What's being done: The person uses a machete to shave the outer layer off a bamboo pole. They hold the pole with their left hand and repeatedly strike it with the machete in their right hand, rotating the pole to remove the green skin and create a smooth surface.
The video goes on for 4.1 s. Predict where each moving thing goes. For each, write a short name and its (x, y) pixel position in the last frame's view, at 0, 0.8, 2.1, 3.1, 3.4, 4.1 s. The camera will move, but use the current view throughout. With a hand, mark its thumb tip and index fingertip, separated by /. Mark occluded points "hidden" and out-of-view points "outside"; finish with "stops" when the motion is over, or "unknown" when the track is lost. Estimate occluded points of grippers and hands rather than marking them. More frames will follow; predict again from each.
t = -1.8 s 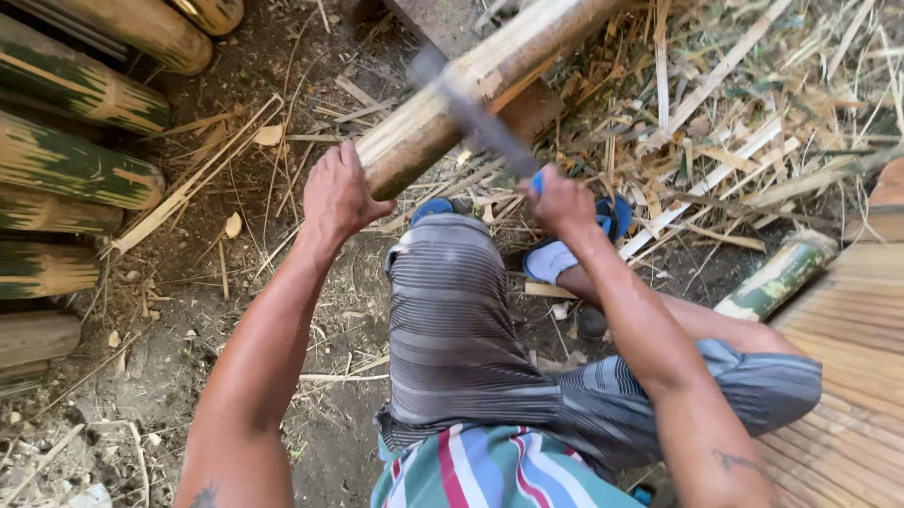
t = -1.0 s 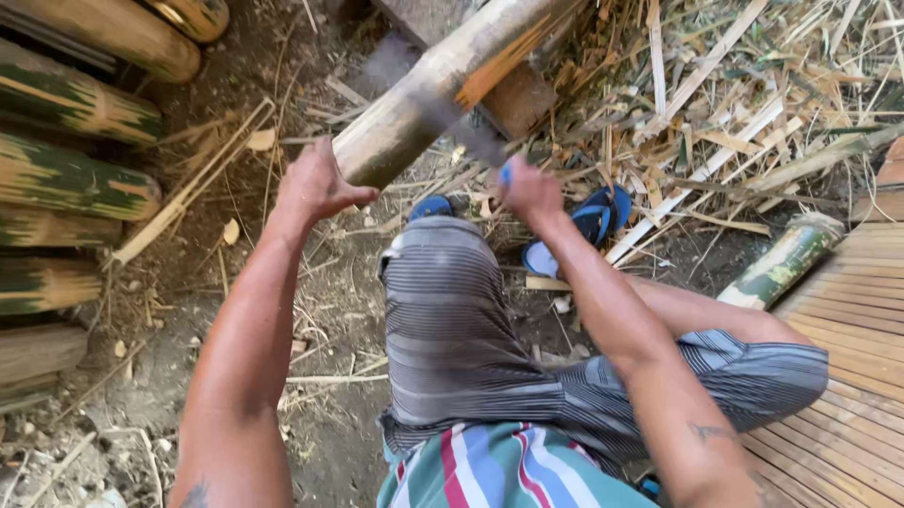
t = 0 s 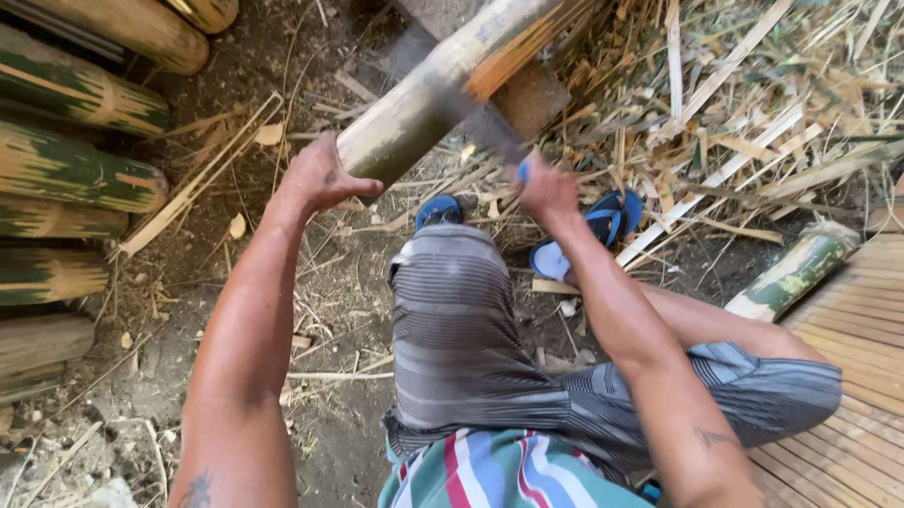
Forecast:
machete with blue handle: (480, 123) (510, 123) (509, 110) (513, 104) (529, 97) (488, 107)
long partly shaved bamboo pole: (459, 78) (525, 30) (528, 7) (536, 11) (512, 39) (541, 14)
left hand: (376, 194)/(337, 155) (386, 205)/(339, 153) (570, 480)/(592, 475) (370, 200)/(328, 129) (383, 191)/(341, 132) (387, 188)/(338, 133)
right hand: (506, 173)/(523, 178) (520, 183)/(538, 182) (521, 174)/(539, 178) (524, 176)/(547, 167) (535, 166)/(556, 167) (510, 171)/(531, 181)

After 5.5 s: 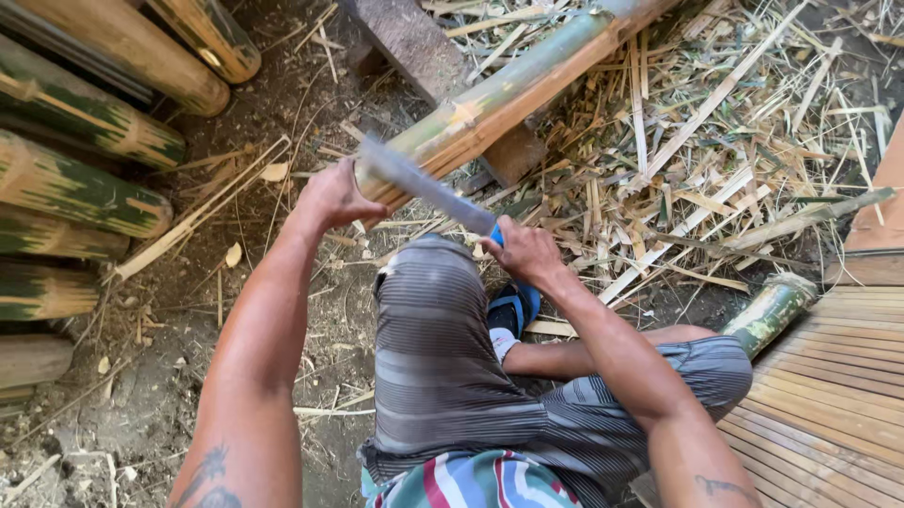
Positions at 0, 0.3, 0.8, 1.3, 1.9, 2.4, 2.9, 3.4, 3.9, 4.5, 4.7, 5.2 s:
machete with blue handle: (441, 196) (444, 197) (478, 149) (483, 152) (518, 148) (521, 146) (515, 151) (524, 150) (504, 136) (483, 151) (461, 186) (593, 128)
long partly shaved bamboo pole: (504, 102) (509, 94) (499, 94) (504, 88) (505, 87) (534, 93) (544, 65) (543, 60) (513, 78) (510, 94) (512, 93) (526, 80)
right hand: (492, 222)/(514, 226) (501, 216)/(521, 223) (496, 210)/(516, 216) (521, 203)/(536, 218) (544, 193)/(556, 207) (519, 213)/(538, 210) (515, 219)/(536, 212) (525, 217)/(547, 212) (518, 204)/(535, 209) (504, 216)/(520, 224) (505, 217)/(521, 225) (575, 168)/(576, 188)

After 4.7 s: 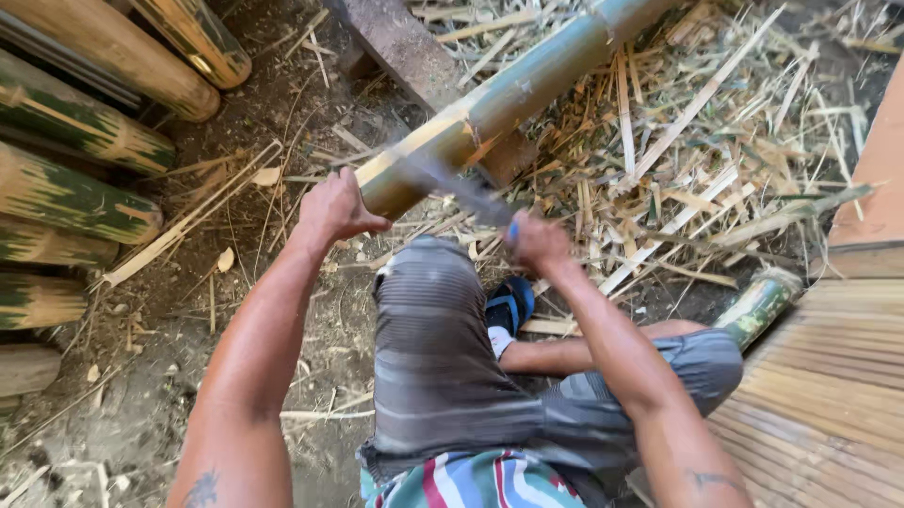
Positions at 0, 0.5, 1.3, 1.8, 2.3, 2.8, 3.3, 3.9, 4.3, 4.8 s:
machete with blue handle: (459, 190) (588, 133) (556, 144) (493, 144) (517, 143) (534, 145) (441, 169) (594, 119) (454, 161) (462, 173)
long partly shaved bamboo pole: (508, 99) (522, 86) (512, 110) (500, 111) (506, 108) (495, 107) (485, 112) (484, 112) (477, 119) (486, 119)
right hand: (503, 220)/(519, 229) (571, 172)/(572, 191) (549, 182)/(554, 202) (513, 196)/(526, 211) (553, 189)/(566, 199) (538, 199)/(553, 206) (485, 214)/(500, 226) (570, 169)/(565, 196) (483, 210)/(498, 218) (507, 208)/(519, 221)

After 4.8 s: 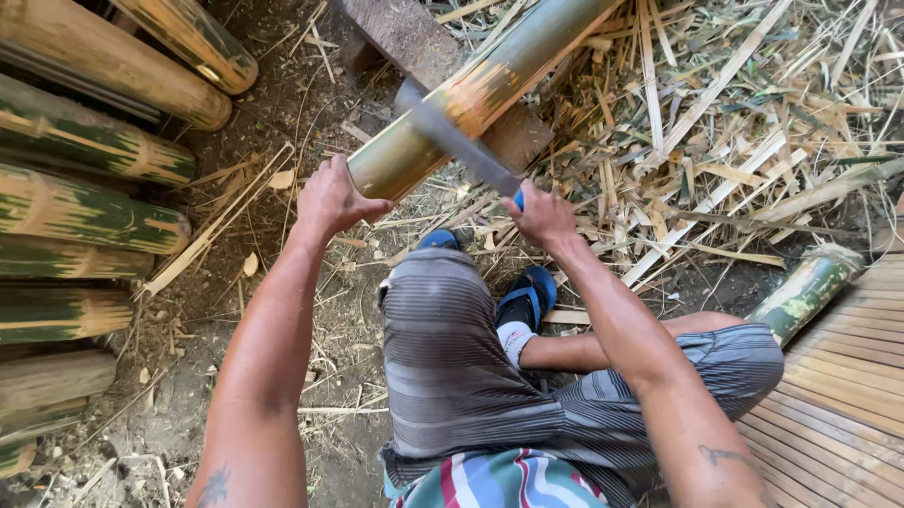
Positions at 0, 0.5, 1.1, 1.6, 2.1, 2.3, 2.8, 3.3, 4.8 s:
machete with blue handle: (466, 148) (463, 166) (549, 117) (522, 129) (568, 116) (496, 157) (557, 117) (663, 43) (523, 148)
long partly shaved bamboo pole: (484, 89) (493, 98) (517, 116) (514, 120) (503, 125) (500, 124) (497, 117) (509, 110) (505, 104)
left hand: (388, 212)/(342, 169) (401, 223)/(355, 172) (433, 246)/(394, 184) (428, 240)/(392, 189) (418, 241)/(389, 184) (415, 237)/(389, 186) (423, 235)/(390, 179) (421, 237)/(386, 179) (423, 244)/(383, 187)
right hand: (515, 184)/(530, 196) (523, 200)/(545, 206) (559, 186)/(579, 192) (541, 189)/(554, 198) (572, 165)/(581, 181) (535, 197)/(555, 200) (592, 152)/(599, 161) (647, 106)/(657, 104) (541, 198)/(542, 190)

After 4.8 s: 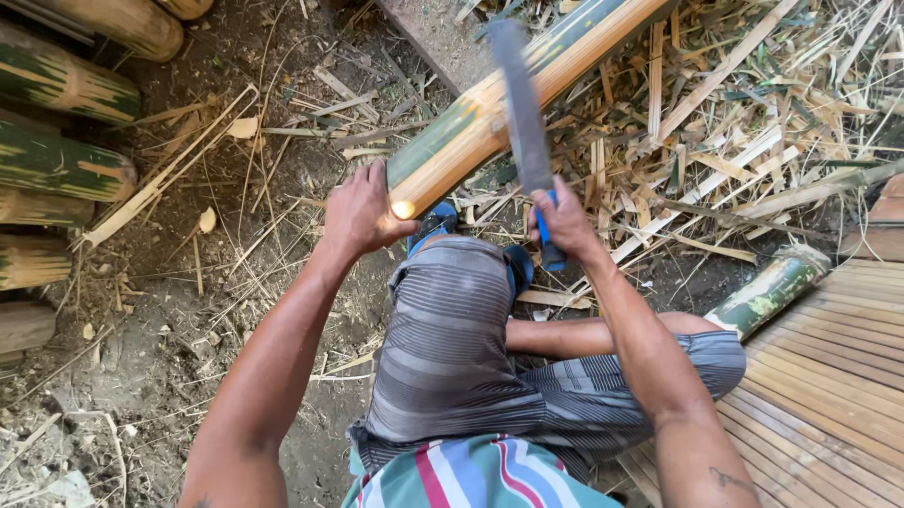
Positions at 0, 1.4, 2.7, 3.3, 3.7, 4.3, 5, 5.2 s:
machete with blue handle: (527, 134) (590, 169) (571, 199) (550, 201) (520, 134) (535, 115) (560, 96) (594, 65)
long partly shaved bamboo pole: (516, 87) (494, 92) (519, 78) (444, 153) (428, 161) (424, 152) (443, 147) (447, 137)
left hand: (417, 233)/(376, 168) (417, 114)/(406, 112) (518, 125)/(492, 46) (388, 262)/(354, 169) (400, 249)/(356, 156) (395, 245)/(357, 169) (397, 247)/(362, 162) (395, 245)/(362, 163)
right hand: (541, 190)/(542, 180) (580, 214)/(581, 215) (561, 228)/(562, 233) (595, 267)/(611, 228) (541, 210)/(566, 201) (576, 166)/(594, 164) (606, 148)/(617, 162) (609, 135)/(620, 152)

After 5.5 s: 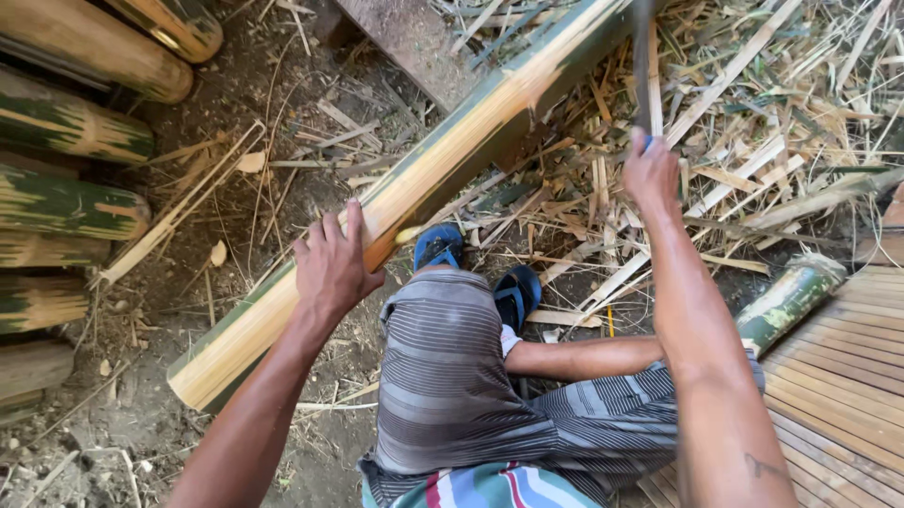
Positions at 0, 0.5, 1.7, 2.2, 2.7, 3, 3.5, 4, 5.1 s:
machete with blue handle: (643, 78) (623, 80) (567, 122) (515, 109) (466, 178) (490, 124) (537, 96) (508, 128) (521, 139)
long partly shaved bamboo pole: (424, 172) (419, 176) (421, 139) (398, 157) (392, 164) (389, 159) (398, 152) (411, 140) (469, 128)
left hand: (382, 278)/(347, 198) (384, 276)/(350, 196) (346, 252)/(320, 158) (355, 238)/(321, 159) (355, 238)/(324, 158) (356, 239)/(323, 159) (358, 236)/(321, 155) (352, 235)/(319, 155) (355, 254)/(327, 177)
right hand: (634, 132)/(629, 159) (634, 138)/(641, 163) (576, 196)/(597, 192) (540, 176)/(554, 193) (530, 203)/(554, 198) (533, 184)/(551, 191) (566, 165)/(575, 180) (563, 171)/(574, 184) (512, 216)/(533, 214)

